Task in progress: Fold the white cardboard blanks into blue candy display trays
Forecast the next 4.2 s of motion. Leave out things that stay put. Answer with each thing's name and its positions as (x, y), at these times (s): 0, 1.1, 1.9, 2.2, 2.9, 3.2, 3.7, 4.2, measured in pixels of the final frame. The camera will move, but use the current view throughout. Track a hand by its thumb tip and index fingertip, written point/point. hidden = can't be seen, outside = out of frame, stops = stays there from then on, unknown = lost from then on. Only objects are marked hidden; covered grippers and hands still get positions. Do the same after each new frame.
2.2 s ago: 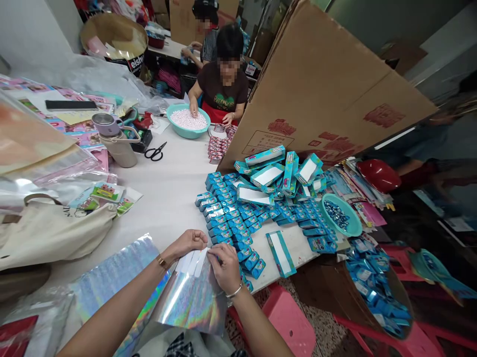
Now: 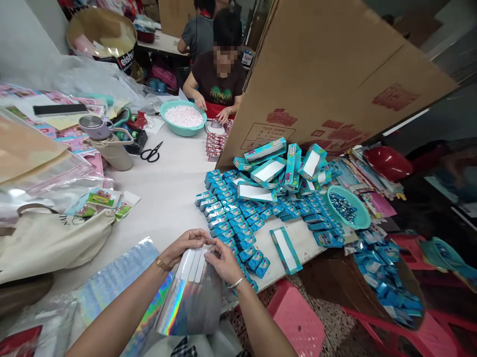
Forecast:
holographic sticker sheet with white backing: (191, 294) (184, 300) (211, 274) (216, 274) (196, 315) (203, 331) (182, 319) (207, 285)
holographic sticker strip: hidden (217, 245) (218, 229) (219, 227) hidden hidden hidden hidden
holographic sticker strip: hidden hidden hidden hidden hidden hidden (218, 272) (222, 240)
left hand: (204, 242)/(209, 240) (211, 264)/(214, 250) (214, 228)/(216, 235) (214, 229)/(217, 238) (217, 261)/(214, 267) (218, 275)/(216, 282) (212, 285)/(219, 266) (219, 240)/(218, 250)
right hand: (207, 255)/(206, 242) (224, 241)/(224, 244) (225, 223)/(224, 226) (225, 223)/(226, 220) (217, 271)/(217, 264) (225, 280)/(220, 278) (230, 262)/(227, 266) (230, 234)/(228, 237)

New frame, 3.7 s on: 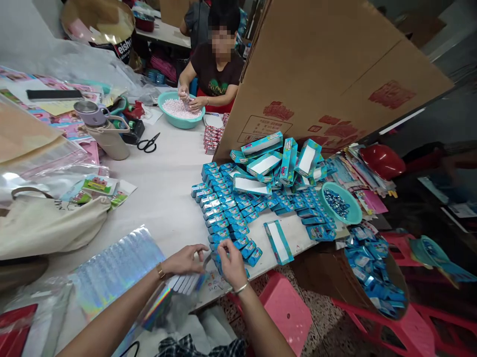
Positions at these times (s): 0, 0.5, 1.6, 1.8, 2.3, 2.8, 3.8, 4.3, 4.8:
holographic sticker sheet with white backing: (173, 298) (199, 269) (201, 261) (201, 262) (200, 262) (194, 294) (208, 318) (197, 329) (187, 340)
holographic sticker strip: (209, 257) (215, 229) (216, 225) (216, 225) (217, 226) hidden hidden hidden hidden
left hand: (203, 269)/(211, 252) (212, 229)/(211, 238) (214, 225)/(212, 234) (214, 226)/(211, 235) (214, 227)/(211, 234) (209, 238)/(209, 249) (215, 265)/(212, 274) (206, 269)/(206, 277) (199, 275)/(201, 283)
right hand: (221, 247)/(218, 251) (223, 224)/(221, 226) (222, 220)/(221, 223) (221, 221)/(220, 223) (224, 220)/(224, 219) (213, 262)/(212, 250) (221, 271)/(216, 263) (213, 275)/(209, 272) (209, 284)/(200, 279)

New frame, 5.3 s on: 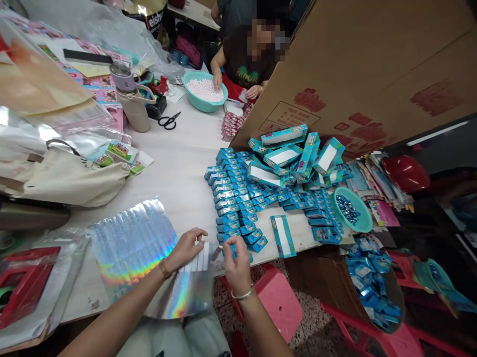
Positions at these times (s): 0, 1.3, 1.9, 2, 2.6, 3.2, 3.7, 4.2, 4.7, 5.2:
holographic sticker sheet with white backing: (183, 286) (206, 245) (191, 281) (191, 287) (197, 289) (207, 274) (219, 258) (221, 261) (216, 286) (207, 296)
holographic sticker strip: (217, 252) (226, 218) hidden hidden hidden hidden hidden hidden hidden hidden
holographic sticker strip: hidden hidden hidden hidden hidden (228, 234) (230, 225) (229, 225) hidden hidden
left hand: (204, 243)/(209, 239) (223, 218)/(218, 225) (220, 242)/(219, 248) (219, 245)/(220, 251) (218, 244)/(219, 248) (225, 232)/(221, 243) (225, 225)/(225, 231) (224, 226)/(222, 234) (221, 226)/(220, 231) (211, 229)/(213, 226)
right hand: (227, 243)/(224, 246) (235, 213)/(236, 210) (225, 248)/(220, 244) (226, 252)/(220, 245) (232, 250)/(228, 250) (236, 231)/(234, 235) (237, 222)/(236, 223) (240, 222)/(237, 218) (228, 279)/(228, 254) (240, 316)/(241, 295)

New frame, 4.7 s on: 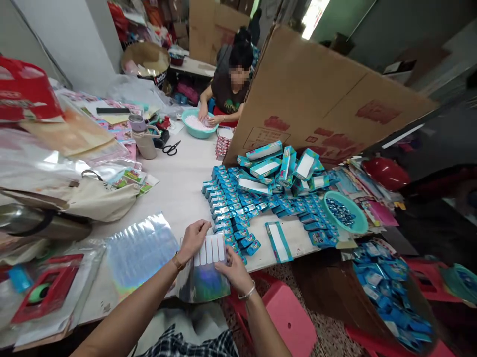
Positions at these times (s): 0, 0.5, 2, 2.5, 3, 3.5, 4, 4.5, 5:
holographic sticker sheet with white backing: (206, 270) (196, 270) (311, 354) outside outside (287, 329) (252, 312) (219, 314) (212, 294)
left hand: (209, 222)/(211, 228) (199, 221)/(202, 221) (281, 310)/(269, 290) (280, 315)/(273, 299) (289, 324)/(282, 301) (263, 293)/(265, 291) (230, 283)/(233, 275) (222, 276)/(226, 269) unknown
right hand: (216, 263)/(218, 246) (221, 283)/(222, 267) (351, 325)/(347, 320) (345, 316)/(343, 312) (347, 313)/(344, 309) (269, 303)/(262, 296) (239, 293)/(235, 290) (229, 286)/(226, 288) (225, 252)/(227, 255)

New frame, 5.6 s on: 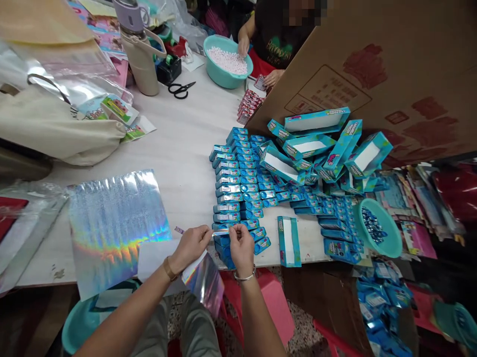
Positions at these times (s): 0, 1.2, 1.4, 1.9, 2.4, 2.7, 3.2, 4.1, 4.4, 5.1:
holographic sticker sheet with white backing: (190, 273) (196, 293) (199, 296) (199, 294) (202, 292) (203, 292) (206, 287) (202, 290) (203, 289) (210, 285)
left hand: (213, 231)/(208, 242) (208, 250)/(211, 251) (206, 251)/(208, 253) (208, 248)/(205, 254) (208, 258)/(207, 241) (206, 259)/(208, 240) (203, 260)/(206, 243) (206, 259)/(206, 243) stops
right hand: (232, 228)/(231, 231) (206, 274)/(202, 263) (204, 281)/(199, 265) (207, 282)/(198, 272) (209, 276)/(203, 267) (208, 277)/(203, 270) (218, 274)/(214, 276) (204, 276)/(199, 263) (205, 276)/(199, 263) (214, 272)/(208, 274)

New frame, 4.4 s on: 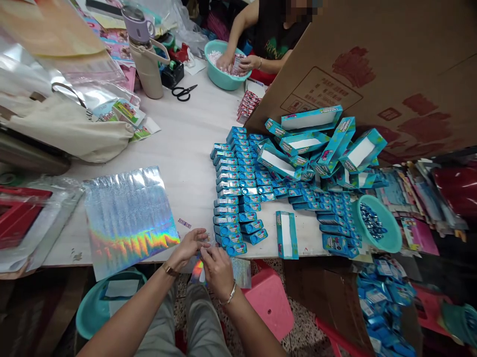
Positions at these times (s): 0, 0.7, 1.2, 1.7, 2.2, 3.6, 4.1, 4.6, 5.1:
holographic sticker sheet with white backing: (203, 271) (209, 267) (212, 276) (215, 266) (212, 262) (199, 301) (201, 290) (197, 291) (198, 291)
holographic sticker strip: hidden hidden (218, 238) (226, 231) (226, 228) hidden hidden hidden hidden
left hand: (207, 244)/(206, 231) (207, 243)/(208, 232) (218, 238)/(219, 239) (222, 229)/(219, 239) (222, 228)/(218, 238) (213, 256)/(210, 265) (217, 255)/(215, 261) (213, 251)/(212, 256) (209, 254)/(214, 244)
right hand: (204, 260)/(199, 248) (212, 255)/(207, 256) (230, 233)/(228, 236) (234, 229)/(233, 229) (235, 225)/(233, 228) (218, 274)/(216, 261) (221, 267)/(216, 260) (220, 264)/(216, 266) (241, 254)/(238, 258)

